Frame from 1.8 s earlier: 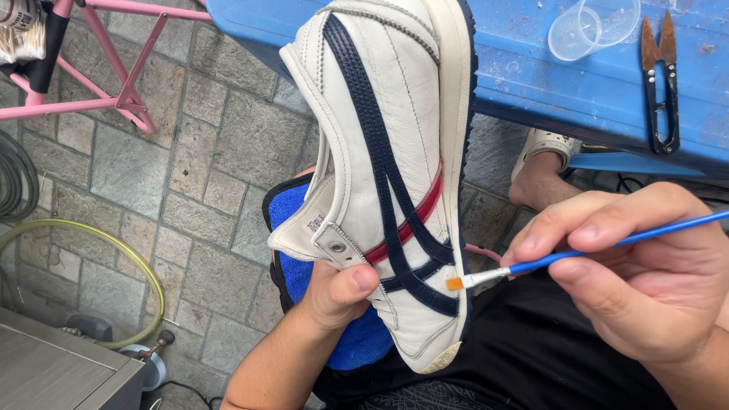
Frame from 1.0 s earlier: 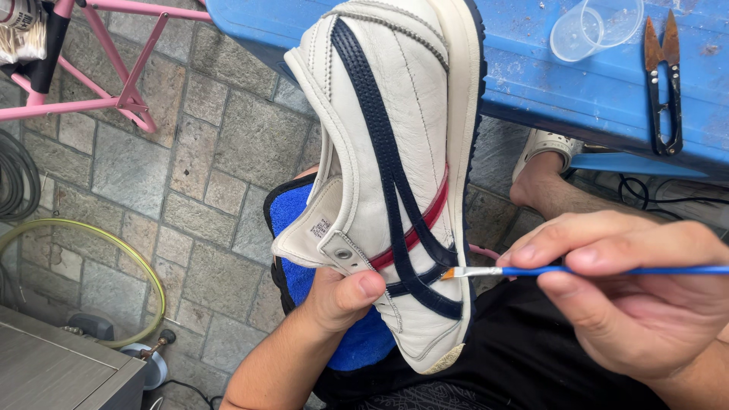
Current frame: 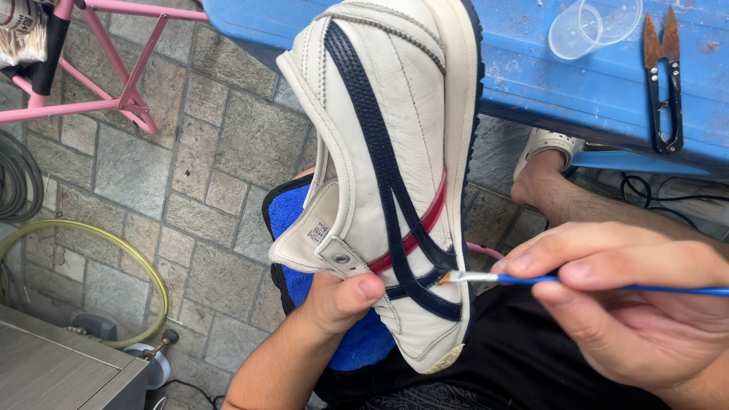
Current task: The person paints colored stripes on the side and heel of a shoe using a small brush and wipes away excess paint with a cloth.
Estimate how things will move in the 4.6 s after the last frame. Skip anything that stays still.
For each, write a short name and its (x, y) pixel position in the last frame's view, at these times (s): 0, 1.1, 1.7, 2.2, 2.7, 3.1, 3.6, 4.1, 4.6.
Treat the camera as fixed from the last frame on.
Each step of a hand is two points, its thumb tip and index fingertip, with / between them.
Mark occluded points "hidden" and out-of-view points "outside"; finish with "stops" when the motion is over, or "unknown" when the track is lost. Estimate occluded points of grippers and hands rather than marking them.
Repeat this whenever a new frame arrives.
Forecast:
white sneaker with navy and red stripes: (387, 184) (381, 190) (260, 196) (305, 178) (367, 193) (385, 196) (392, 193) (394, 200) (401, 196)
small blue paintbrush: (592, 284) (596, 282) (460, 243) (521, 254) (505, 270) (516, 303) (527, 342) (551, 321) (520, 352)
blue cloth with black trim: (314, 279) (314, 279) (404, 278) (426, 268) (436, 314) (283, 257) (284, 259) (289, 274) (290, 267)
left hand: (371, 285)/(386, 195) (357, 287)/(388, 195) (264, 306)/(343, 147) (313, 268)/(347, 185) (357, 302)/(362, 211) (394, 298)/(382, 204) (405, 285)/(387, 209) (382, 274)/(372, 181) (396, 278)/(378, 189)
right hand: (548, 280)/(582, 254) (558, 282)/(588, 255) (435, 261)/(435, 262) (472, 270)/(466, 260) (454, 297)/(444, 279) (460, 297)/(454, 277) (455, 296)/(447, 279) (478, 295)/(477, 280) (451, 303)/(441, 285)

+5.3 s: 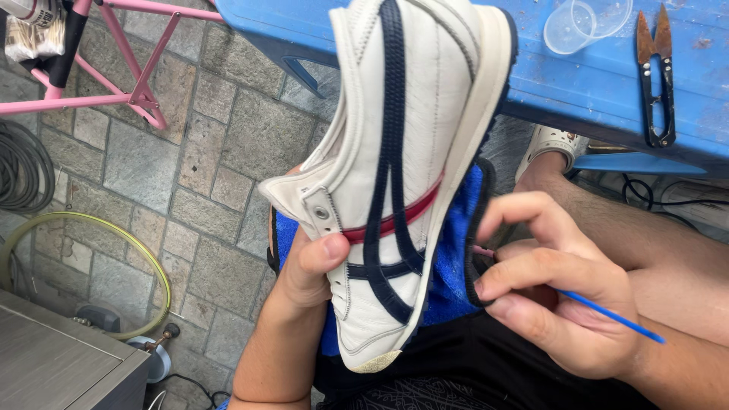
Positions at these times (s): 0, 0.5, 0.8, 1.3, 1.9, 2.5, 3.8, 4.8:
white sneaker with navy and red stripes: (393, 182) (408, 182) (392, 178) (363, 177) (370, 168) (386, 173) (407, 174) (405, 176)
small blue paintbrush: (575, 297) (534, 338) (516, 341) (638, 213) (714, 0) outside (569, 256) (564, 275)
blue cloth with black trim: (447, 262) (453, 262) (444, 260) (293, 250) stops
left hand: (341, 238)/(381, 154) (359, 241)/(398, 168) (343, 236)/(381, 156) (310, 229)/(389, 170) (324, 234)/(352, 168) (330, 241)/(369, 160) (344, 236)/(394, 162) (343, 235)/(391, 161)
right hand: (498, 302)/(482, 289) (461, 294)/(458, 283) (459, 310)/(443, 294) (677, 189)/(600, 216) outside/(722, 42) (719, 37)/(693, 28) (528, 266)/(510, 252) (529, 290)/(512, 272)

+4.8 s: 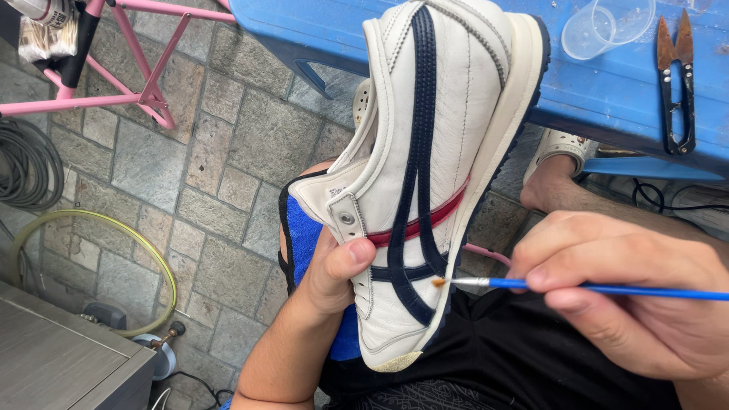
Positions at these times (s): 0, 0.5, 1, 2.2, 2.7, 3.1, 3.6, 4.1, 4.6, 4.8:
white sneaker with navy and red stripes: (421, 184) (421, 184) (422, 185) (427, 187) (401, 179) (352, 175) (400, 174) (420, 187) (411, 189) (419, 189)
small blue paintbrush: (587, 288) (591, 302) (590, 291) (588, 301) (669, 233) (464, 201) (558, 339) (521, 353) (547, 333) (521, 344)
blue cloth with black trim: (310, 260) (310, 260) (310, 260) (310, 260) (310, 260) (422, 256) (446, 261) (305, 245) (310, 249) (310, 250)
left hand: (361, 245)/(404, 168) (361, 245)/(403, 169) (361, 245)/(408, 166) (374, 244)/(407, 170) (351, 244)/(401, 170) (307, 235)/(352, 178) (371, 250)/(376, 167) (397, 248)/(385, 169) (377, 239)/(393, 166) (386, 235)/(394, 167)
right hand: (550, 303)/(533, 284) (557, 303)/(538, 288) (560, 302)/(538, 286) (552, 305)/(532, 288) (621, 237)/(585, 261) (441, 208)/(434, 212) (471, 297)/(475, 273) (465, 294)/(454, 284) (472, 292)/(468, 276) (470, 292)/(464, 274)

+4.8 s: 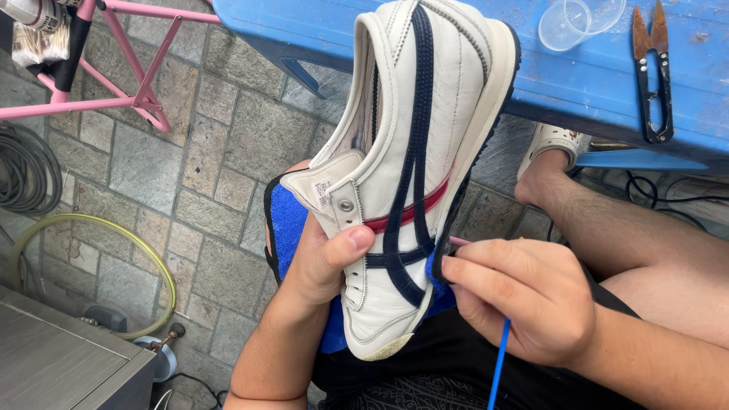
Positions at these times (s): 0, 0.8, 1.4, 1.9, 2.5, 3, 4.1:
white sneaker with navy and red stripes: (404, 180) (412, 183) (433, 192) (407, 179) (443, 189) (378, 179) (510, 60)
small blue paintbrush: (506, 330) (538, 259) (534, 270) (631, 203) (626, 199) outside outside
blue cloth with black trim: (296, 241) (443, 270) (303, 241) stops
left hand: (370, 225)/(381, 160) (333, 228)/(396, 169) (378, 238)/(406, 164) (344, 237)/(380, 160) (388, 251)/(414, 168) (331, 232)/(373, 162) (474, 100)/(481, 47)
right hand: (456, 281)/(449, 263) (484, 279)/(492, 271) (485, 275)/(485, 259) (727, 164)/(621, 189) (649, 210)/(640, 196) outside outside

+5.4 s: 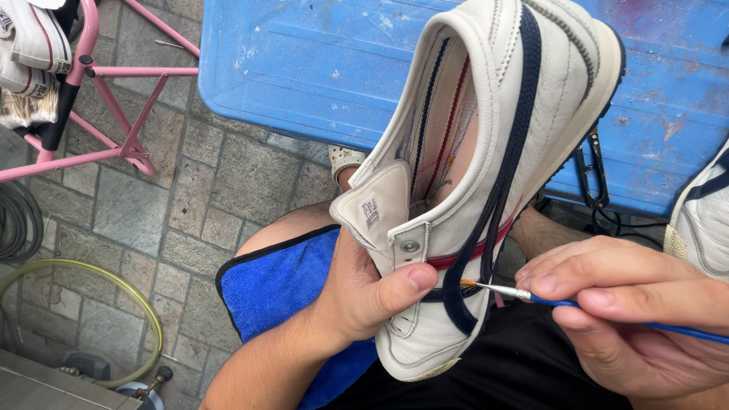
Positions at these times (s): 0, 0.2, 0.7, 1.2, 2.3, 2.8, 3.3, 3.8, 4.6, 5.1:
white sneaker with navy and red stripes: (473, 188) (473, 187) (465, 182) (462, 183) (463, 187) (459, 187) (472, 190) (491, 208) (485, 221) (487, 223)
small blue paintbrush: (592, 309) (595, 308) (598, 314) (597, 309) (597, 313) (596, 318) (599, 290) (619, 254) (616, 278) (618, 280)
left hand: (424, 279)/(414, 159) (429, 281)/(419, 161) (436, 276)/(419, 162) (442, 272)/(414, 162) (435, 272)/(416, 166) (433, 272)/(419, 172) (449, 278)/(425, 167) (477, 290)/(430, 170) (477, 282)/(433, 171) (484, 277)/(438, 173)
right hand: (575, 300)/(605, 279) (576, 303)/(606, 280) (564, 307)/(583, 289) (569, 303)/(599, 281) (554, 302)/(597, 291) (554, 312)/(597, 301) (567, 291)/(613, 264) (572, 277)/(624, 206) (557, 288)/(577, 250) (562, 287)/(585, 254)

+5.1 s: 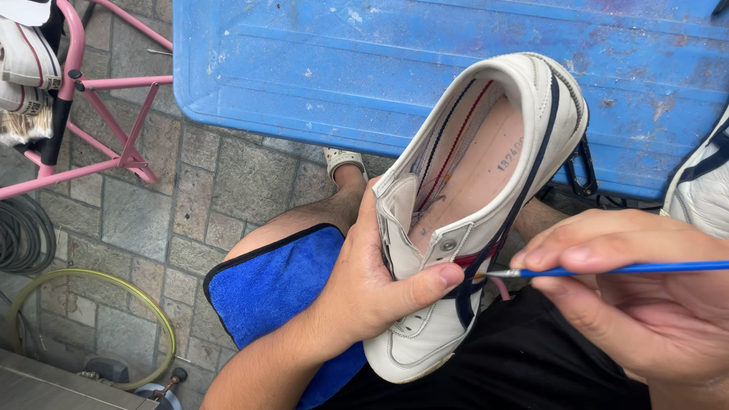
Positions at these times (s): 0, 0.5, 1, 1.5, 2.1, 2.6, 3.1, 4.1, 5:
small blue paintbrush: (604, 270) (608, 267) (611, 278) (616, 275) (612, 284) (613, 303) (613, 263) (612, 296) (619, 296)
left hand: (464, 272)/(422, 167) (456, 283)/(423, 167) (450, 280)/(417, 166) (459, 287)/(413, 168) (460, 273)/(418, 167) (450, 269)/(414, 172) (456, 277)/(425, 167) stops
right hand: (549, 278)/(567, 244) (550, 284)/(565, 248) (552, 286)/(573, 252) (544, 279)/(558, 229) (544, 284)/(554, 247) (559, 287)/(578, 265) (542, 285)/(551, 226) (518, 285)/(538, 249) (528, 279)/(545, 248)

